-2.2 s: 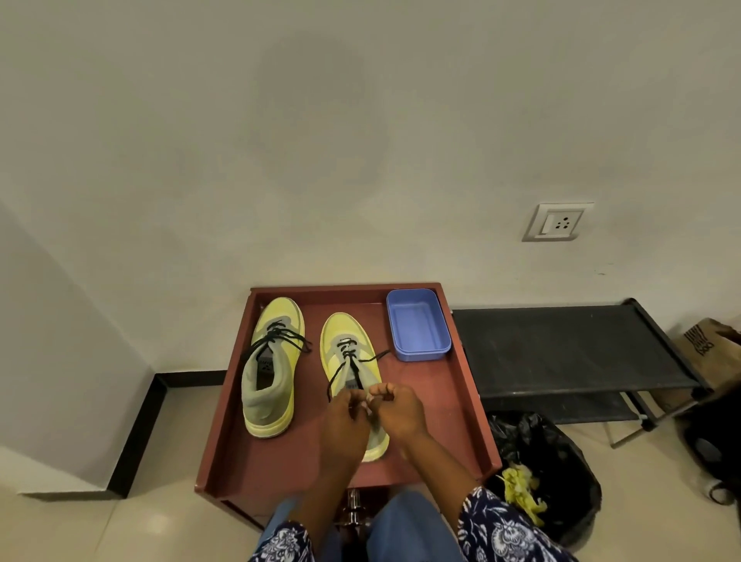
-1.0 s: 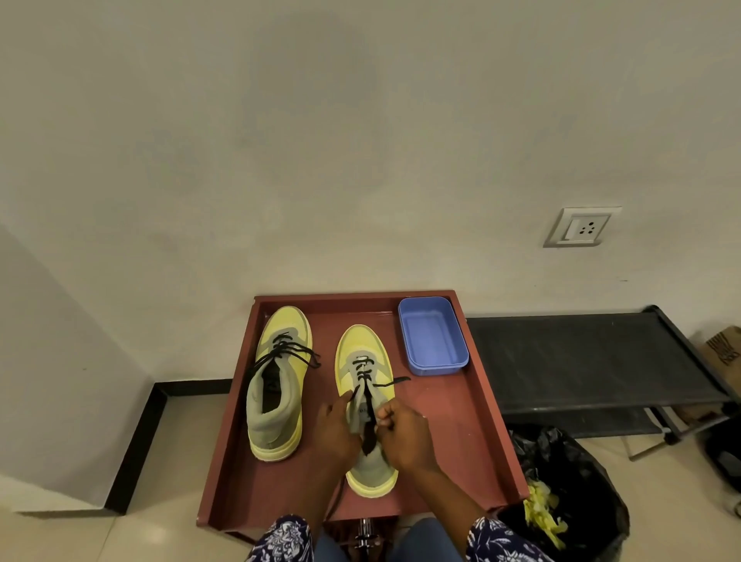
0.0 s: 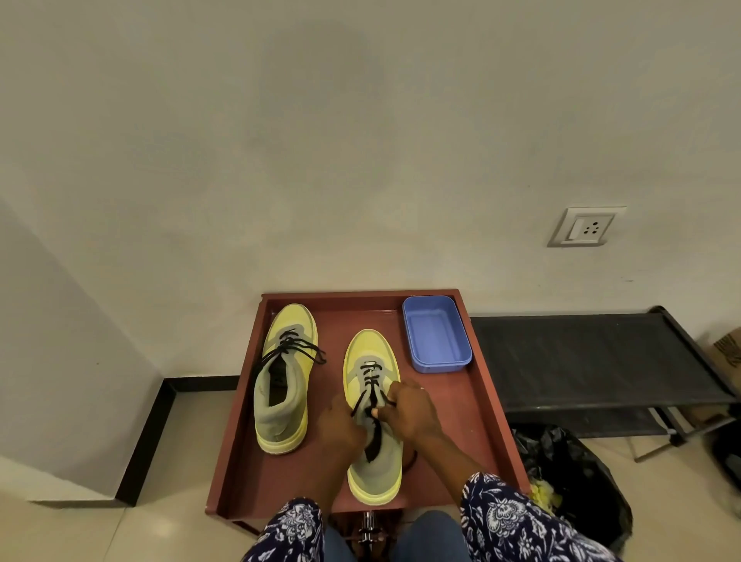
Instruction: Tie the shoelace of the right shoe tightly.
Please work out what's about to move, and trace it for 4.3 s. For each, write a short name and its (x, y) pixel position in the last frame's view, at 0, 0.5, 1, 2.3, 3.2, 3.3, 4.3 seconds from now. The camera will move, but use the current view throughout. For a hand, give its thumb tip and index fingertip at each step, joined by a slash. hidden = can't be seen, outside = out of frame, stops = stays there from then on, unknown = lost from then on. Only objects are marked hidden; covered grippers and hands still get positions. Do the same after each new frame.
black shoelace: (372, 386) (372, 388) (377, 390) (373, 401) (374, 411) (375, 412) (379, 428)
yellow and grey sneaker: (373, 415) (375, 418) (378, 422) (375, 444) stops
left hand: (359, 415)/(348, 408) (357, 416)/(342, 410) (359, 420)/(347, 420) (349, 364)/(350, 366) (340, 315)/(348, 316) (338, 311)/(346, 312) (354, 168)/(360, 179)
right hand: (373, 406)/(388, 403) (395, 389)/(401, 392) (405, 362)/(418, 368) (409, 343)/(400, 356) (410, 320)/(412, 333) (411, 318)/(411, 322) (412, 186)/(395, 180)

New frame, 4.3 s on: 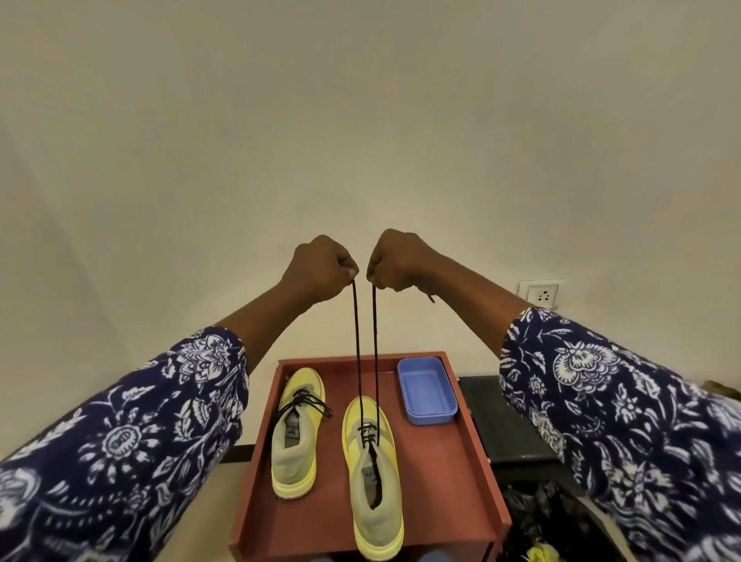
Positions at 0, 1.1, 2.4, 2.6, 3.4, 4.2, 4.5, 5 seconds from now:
left hand: (348, 264)/(352, 270) (347, 208)/(351, 199) (352, 206)/(355, 195) (353, 207)/(356, 197) (359, 204)/(361, 195) (351, 203)/(356, 193) stops
right hand: (383, 272)/(374, 269) (389, 208)/(378, 192) (385, 203)/(370, 198) (386, 200)/(368, 198) stops

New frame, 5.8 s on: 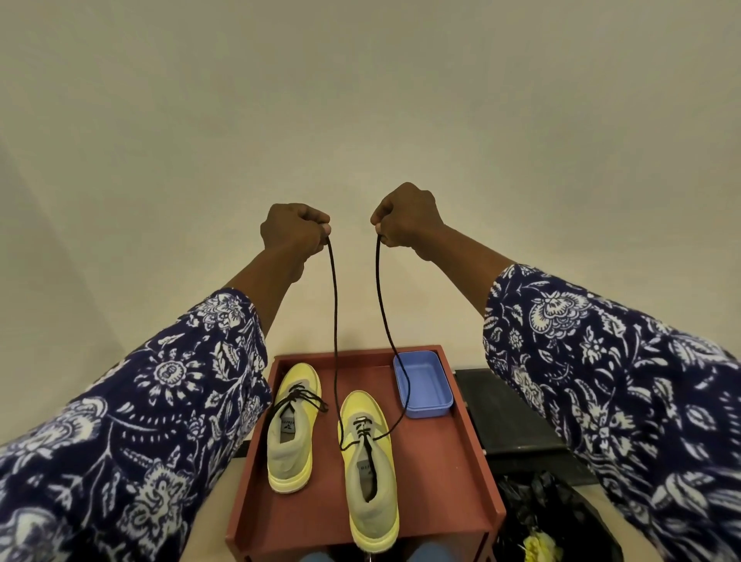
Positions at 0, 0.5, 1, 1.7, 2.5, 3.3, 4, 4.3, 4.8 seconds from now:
left hand: (323, 230)/(325, 221) (305, 301)/(305, 293) (296, 376)/(297, 375) (302, 463)/(300, 468) (295, 485)/(299, 485) (302, 479)/(302, 481) (327, 451)/(337, 467) (327, 449)/(341, 469) (330, 444)/(346, 471)
right hand: (392, 227)/(385, 230) (427, 300)/(423, 304) (452, 372)/(453, 378) (442, 429)/(438, 435) (436, 458)/(428, 456) (432, 445)/(429, 453) (415, 449)/(416, 457) (408, 457)/(405, 463) (398, 441)/(393, 461)

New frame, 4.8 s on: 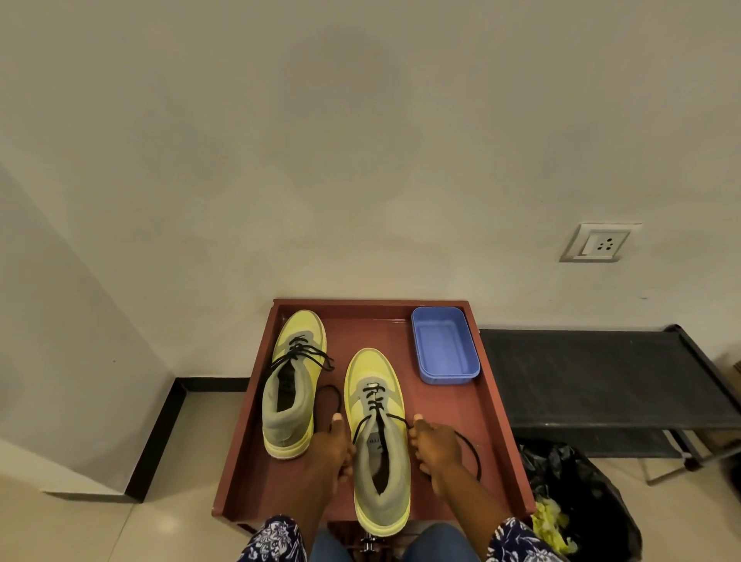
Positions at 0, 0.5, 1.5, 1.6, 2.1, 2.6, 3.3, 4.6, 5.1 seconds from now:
left hand: (336, 415)/(354, 450) (359, 413)/(355, 423) (341, 406)/(346, 411) (341, 408)/(346, 411) (362, 400)/(366, 405) (383, 406)/(388, 408) (386, 400)/(391, 410) (372, 401)/(378, 400) (373, 410)/(379, 400)
right hand: (415, 415)/(407, 437) (394, 414)/(388, 427) (403, 409)/(393, 416) (404, 410)/(394, 417) (393, 405)/(391, 409) (377, 388)/(371, 398) (400, 401)/(373, 375) (392, 422)/(379, 414) (397, 416)/(404, 438)

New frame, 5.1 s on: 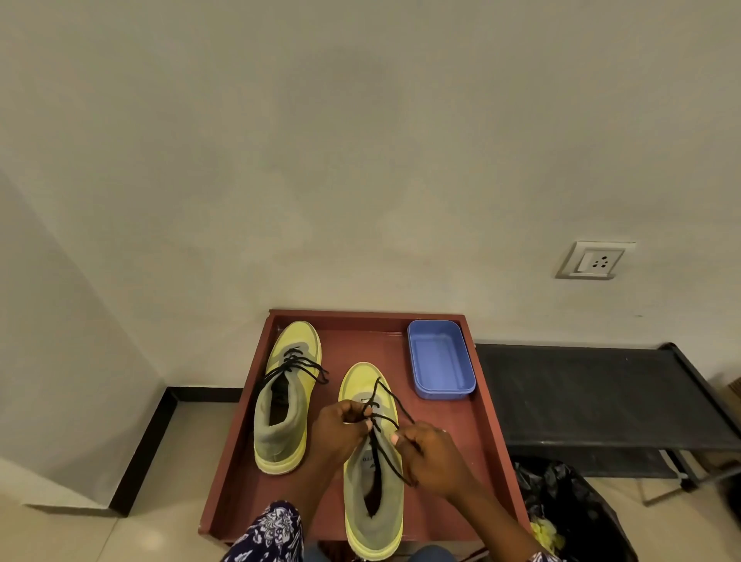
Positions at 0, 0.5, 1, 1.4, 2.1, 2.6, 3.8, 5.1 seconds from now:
left hand: (367, 425)/(373, 415) (357, 420)/(367, 414) (359, 423)/(366, 420) (360, 424)/(366, 416) (366, 416)/(370, 423) (360, 421)/(363, 430) (353, 423)/(361, 431) (351, 420)/(353, 426)
right hand: (391, 432)/(398, 455) (384, 414)/(363, 400) (378, 419)/(367, 418) (372, 420)/(371, 419) (381, 418)/(385, 430) (375, 430)/(380, 446) (402, 409)/(402, 408) (395, 396)/(386, 388)

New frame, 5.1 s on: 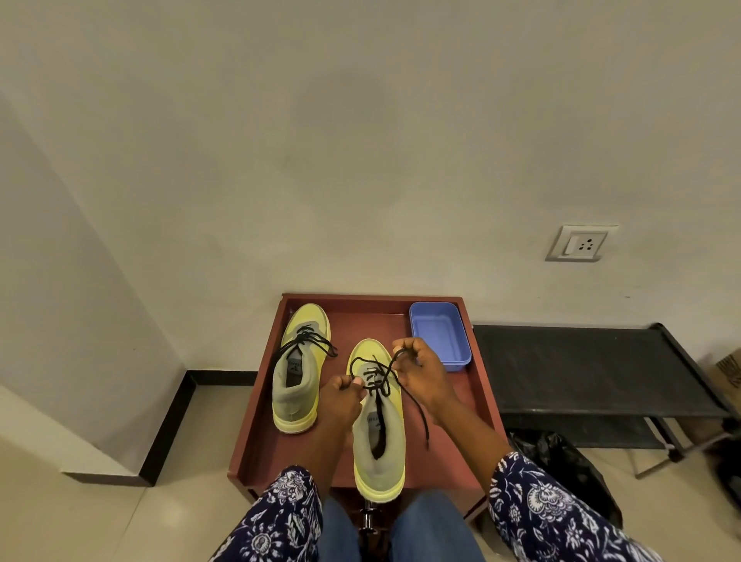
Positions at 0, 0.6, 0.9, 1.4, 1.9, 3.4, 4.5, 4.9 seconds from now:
left hand: (358, 380)/(360, 385) (360, 383)/(361, 382) (356, 378)/(358, 383) (350, 382)/(349, 383) (343, 393)/(342, 399) (353, 386)/(355, 392) (363, 387)/(362, 393) (358, 391)/(359, 395)
right hand: (397, 358)/(389, 349) (399, 342)/(383, 306) (402, 327)/(399, 293) (456, 366)/(466, 345) (445, 412)/(449, 407) (411, 387)/(401, 388) (389, 389)/(388, 385) (391, 394)/(389, 388)

